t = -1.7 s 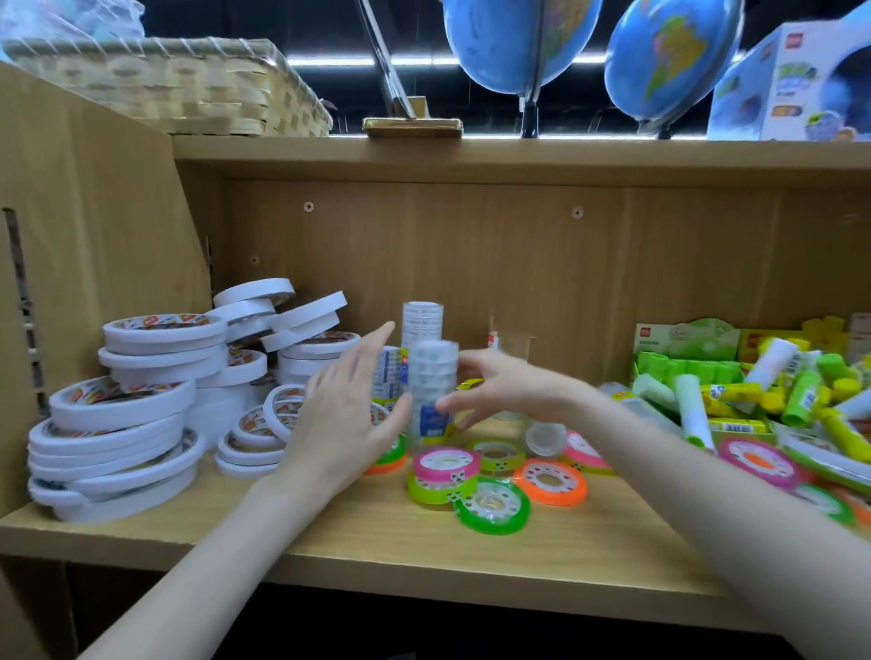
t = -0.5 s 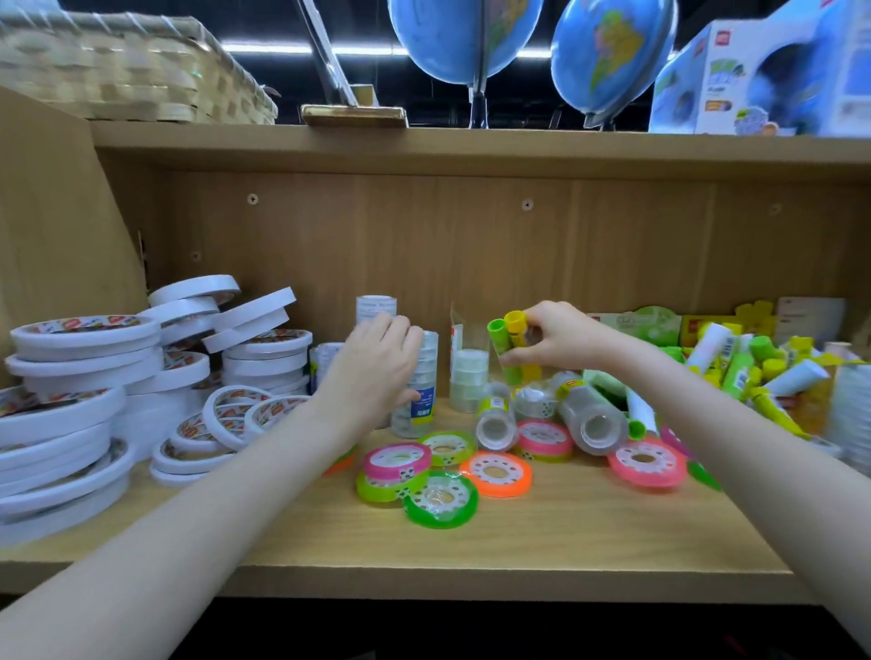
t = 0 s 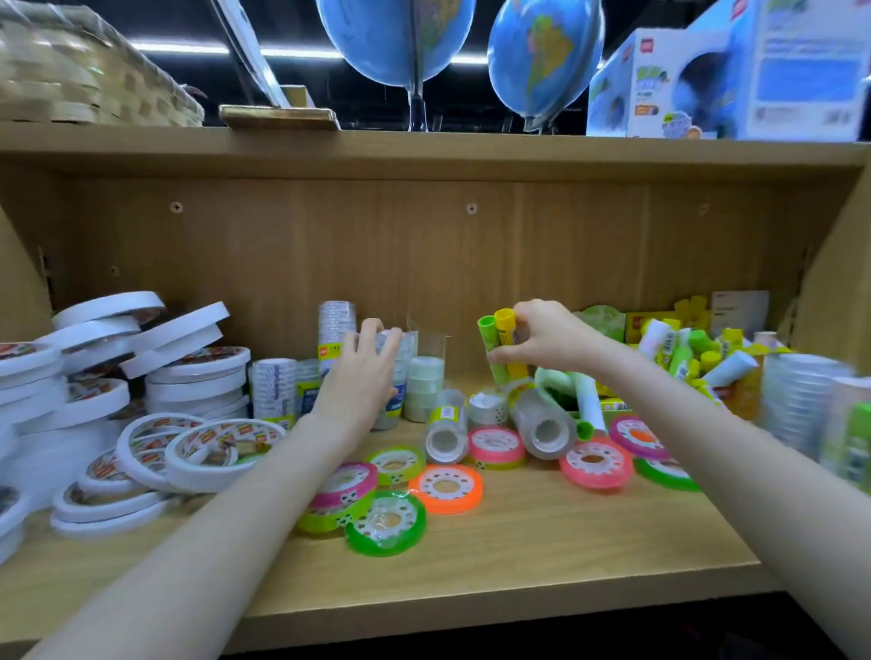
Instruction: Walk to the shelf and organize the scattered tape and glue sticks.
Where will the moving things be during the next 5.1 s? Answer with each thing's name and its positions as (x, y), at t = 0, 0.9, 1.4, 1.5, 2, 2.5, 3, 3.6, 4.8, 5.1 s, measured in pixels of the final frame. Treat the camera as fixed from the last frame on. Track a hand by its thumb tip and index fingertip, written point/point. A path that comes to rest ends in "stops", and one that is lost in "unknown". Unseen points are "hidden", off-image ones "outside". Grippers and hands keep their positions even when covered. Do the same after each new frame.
clear tape stack with blue label: (393, 381) (380, 369) stops
green and yellow glue stick pair: (502, 346) (683, 321) (699, 298) (728, 287) (749, 344) hidden hidden hidden hidden hidden
wide bluish clear tape stack: (803, 401) (803, 401) (803, 401) (803, 401) (803, 401) (803, 401) (803, 401) (708, 349) (599, 397) (382, 367)
wide greenish clear tape stack: hidden outside outside outside outside outside outside outside (870, 331) (532, 336)
left hand: (376, 430)/(382, 356) (586, 387)/(573, 375) (591, 379)/(586, 347) (596, 373)/(595, 342) (624, 367)/(622, 338) (635, 366)/(632, 341) (639, 386)/(638, 359) (764, 346)/(706, 284) (647, 386)/(585, 321) (421, 353)/(369, 303)
right hand: (486, 353)/(517, 348) (672, 331)/(672, 302) (711, 293)/(699, 270) (729, 279)/(722, 257) (774, 334)/(759, 320) (814, 350)/(796, 350) (768, 379)/(781, 353) (713, 301)/(707, 278) (824, 283)/(811, 235) (512, 298)/(511, 260)

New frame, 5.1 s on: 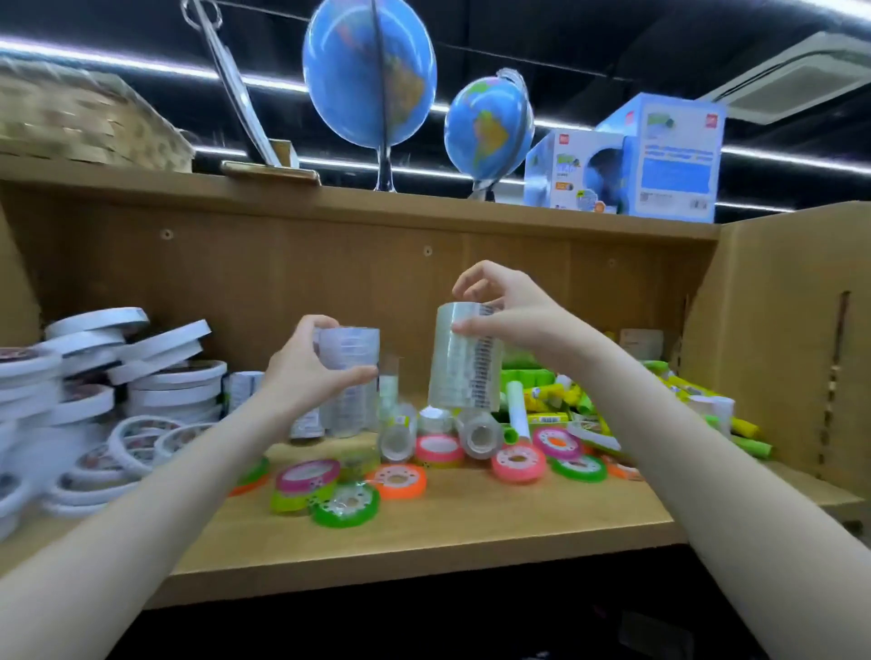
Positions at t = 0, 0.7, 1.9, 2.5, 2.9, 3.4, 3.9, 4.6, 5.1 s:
wide bluish clear tape stack: (350, 378) (296, 415) (295, 407) stops
wide greenish clear tape stack: (465, 357) (354, 409) stops
white double-sided tape roll: (191, 445) (191, 445) (220, 448) (145, 438) (154, 440) (143, 440) stops
narrow wrapped clear tape stack: (397, 431) (397, 431) (397, 431) (397, 431) (397, 435) (395, 440) (402, 403) (405, 394) (405, 394)
tall clear tape stack: (478, 430) (478, 430) (478, 430) (478, 430) (478, 430) (478, 430) (478, 430) (478, 430) (459, 428)
green tape roll: (344, 505) (344, 505) hidden (297, 498) (308, 496) stops
magenta tape roll: (308, 475) (308, 475) (319, 470) (332, 471) (341, 472) (341, 472) (337, 462) stops
lime tape roll: (357, 464) (357, 464) hidden hidden hidden hidden hidden (299, 478) (300, 485)
left hand: (381, 368)/(341, 327) (311, 395)/(289, 356) (201, 477)/(197, 450) (135, 467)/(95, 460) (145, 489)/(153, 435) (368, 492)/(369, 453) (350, 490)/(351, 436) (458, 476)/(458, 442) (465, 447)/(463, 413)
right hand: (452, 328)/(452, 300) (346, 386)/(347, 372) (295, 506)/(296, 461) (233, 483)/(231, 459) (325, 429)/(293, 434) (401, 451)/(370, 424) (401, 383)/(400, 359) (511, 479)/(511, 434) (524, 440)/(520, 414)

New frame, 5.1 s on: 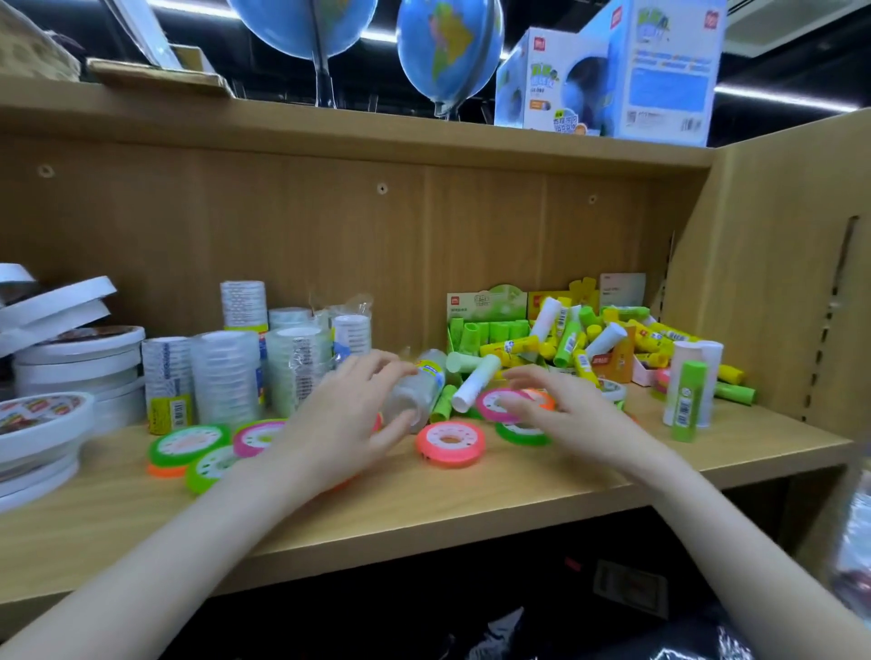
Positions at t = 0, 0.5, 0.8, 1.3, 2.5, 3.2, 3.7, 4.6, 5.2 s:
thin white tape roll: (602, 391) (602, 391) (602, 391) (602, 391) (583, 394) (555, 360) (550, 334) (26, 389) (18, 406)
orange tape roll: hidden (421, 472) (407, 471) (278, 441) stops
coral pink tape roll: (450, 441) (403, 467) (386, 462) (249, 410) (244, 416) stops
magenta tape roll: (501, 404) (514, 439) (482, 444) (306, 411) (318, 408) stops
green tape roll: (523, 431) (531, 461) (506, 454) hidden (351, 425) stops
left hand: (421, 411)/(422, 371) (441, 496)/(428, 463) (421, 483)/(402, 452) (276, 397)/(249, 399) (487, 411)/(485, 405) (476, 419)/(476, 413) (474, 425)/(474, 413) outside (160, 438)/(170, 414)
right hand: (491, 399)/(487, 370) (498, 475)/(501, 446) (473, 462)/(479, 443) (304, 411)/(328, 403) (560, 398)/(533, 386) (572, 359)/(562, 358) (585, 323)/(570, 320) (32, 384)/(13, 367) (343, 343)/(331, 341)

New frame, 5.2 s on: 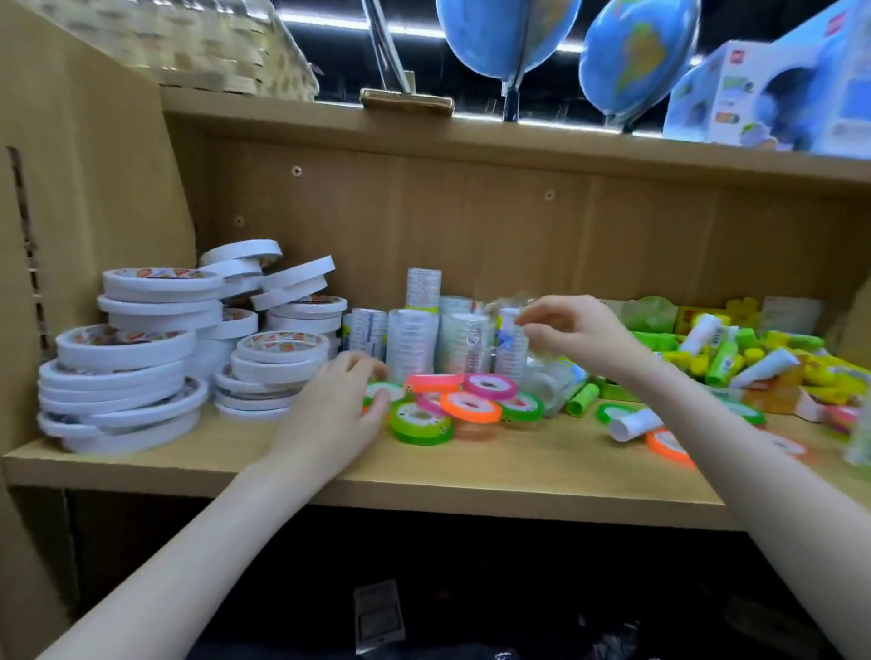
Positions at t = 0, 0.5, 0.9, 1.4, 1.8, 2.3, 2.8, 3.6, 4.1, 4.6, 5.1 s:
white and pale green glue stick: (637, 423) (637, 423) (637, 423) (637, 423) (647, 433) (594, 396) (647, 345) (708, 375) (723, 384) (731, 371) (731, 371)
green glue stick: (582, 399) (582, 399) (582, 399) (582, 399) (582, 399) (569, 408) (624, 347) (684, 374) (693, 380) (702, 370) (702, 370)
yellow glue stick: (718, 411) (718, 411) (718, 411) (718, 411) (718, 411) (718, 411) (718, 411) (718, 411) (694, 404) (695, 383) (692, 379)
green glue stick: (682, 423) (682, 423) (682, 423) (682, 423) (682, 423) (682, 423) (682, 423) (682, 423) (682, 423) (675, 414) (664, 387)
left hand: (384, 386)/(386, 369) (300, 366)/(306, 355) (302, 379)/(303, 367) (367, 373)/(371, 351) (555, 405)/(556, 376) (553, 399)/(563, 365) (557, 393)/(556, 361) (647, 405)/(680, 392) (670, 421)/(657, 394) (664, 408)/(671, 378) (671, 360)/(674, 333)
right hand: (524, 331)/(512, 329) (356, 341)/(349, 303) (363, 326)/(354, 296) (489, 335)/(476, 318) (644, 452)/(627, 423) (616, 404)/(580, 393) (623, 353)/(640, 352) (683, 373)/(684, 360) (693, 379)/(722, 358) (684, 400)/(684, 401) (673, 405)/(680, 390)

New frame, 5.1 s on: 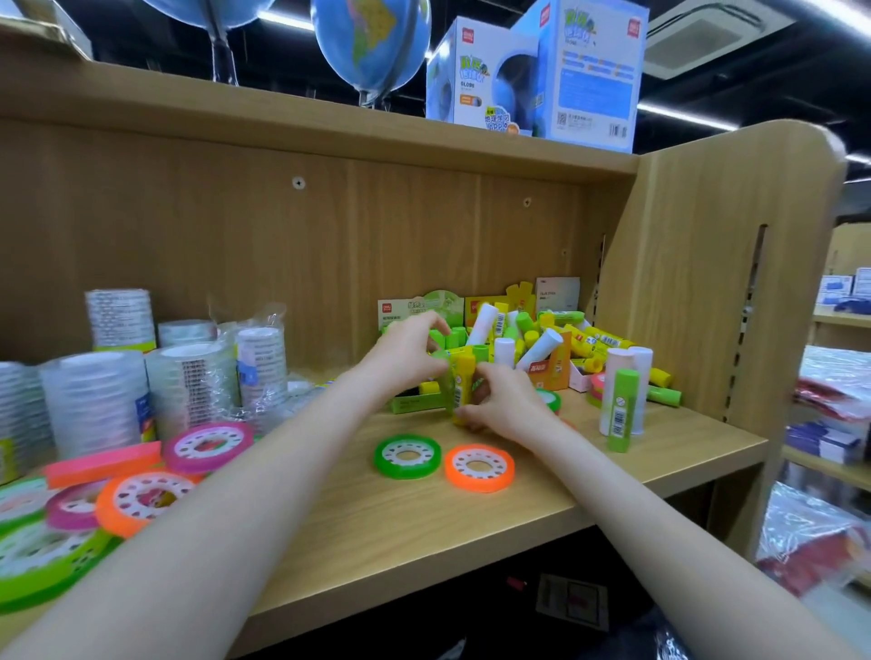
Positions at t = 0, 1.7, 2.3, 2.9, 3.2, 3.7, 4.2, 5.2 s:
tall clear tape stack: (302, 399) (302, 399) (302, 399) (304, 412) (314, 360) (318, 359) (282, 376) (340, 357)
orange tape roll: (478, 467) (420, 485) (361, 508) (327, 475) stops
green tape roll: (407, 456) hidden (352, 460) (366, 456) stops
green tape roll: (544, 400) (445, 425) (453, 401) (459, 437) stops
magenta tape roll: hidden (485, 451) (453, 452) stops
left hand: (447, 361)/(450, 331) (441, 492)/(437, 445) (375, 539)/(364, 508) (254, 461)/(260, 460) (197, 437)/(212, 438) (211, 430)/(225, 434) (303, 377)/(270, 287) (351, 366)/(342, 282)
right hand: (457, 409)/(464, 390) (438, 459)/(429, 424) (439, 415)/(452, 409) (318, 424)/(284, 392) (315, 373)/(308, 330) (304, 338)/(327, 325) (325, 361)/(332, 339) (511, 346)/(526, 344)

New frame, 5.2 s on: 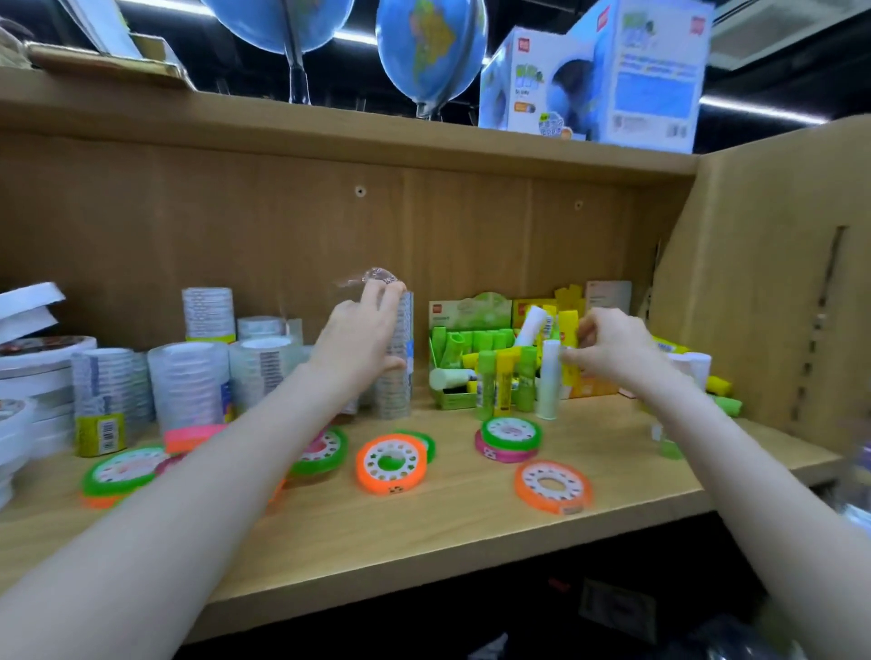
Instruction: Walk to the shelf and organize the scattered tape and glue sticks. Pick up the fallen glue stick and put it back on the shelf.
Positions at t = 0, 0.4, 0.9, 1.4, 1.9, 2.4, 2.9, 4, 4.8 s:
pale orange tape roll: (551, 486) (551, 486) (551, 486) (551, 485) (478, 461) (428, 462) hidden hidden hidden
yellow glue stick: (568, 343) (578, 384) (578, 387) (578, 387) (578, 387) (578, 387) hidden hidden hidden
left hand: (405, 362)/(399, 283) (415, 354)/(403, 274) (486, 474)/(477, 413) (526, 465)/(518, 434) (385, 467)/(388, 443) (362, 454)/(370, 429) outside unknown
right hand: (560, 348)/(575, 347) (571, 402)/(584, 387) (651, 402)/(661, 393) (533, 500)/(520, 438) (453, 472)/(437, 444) (453, 453)/(453, 409) outside unknown

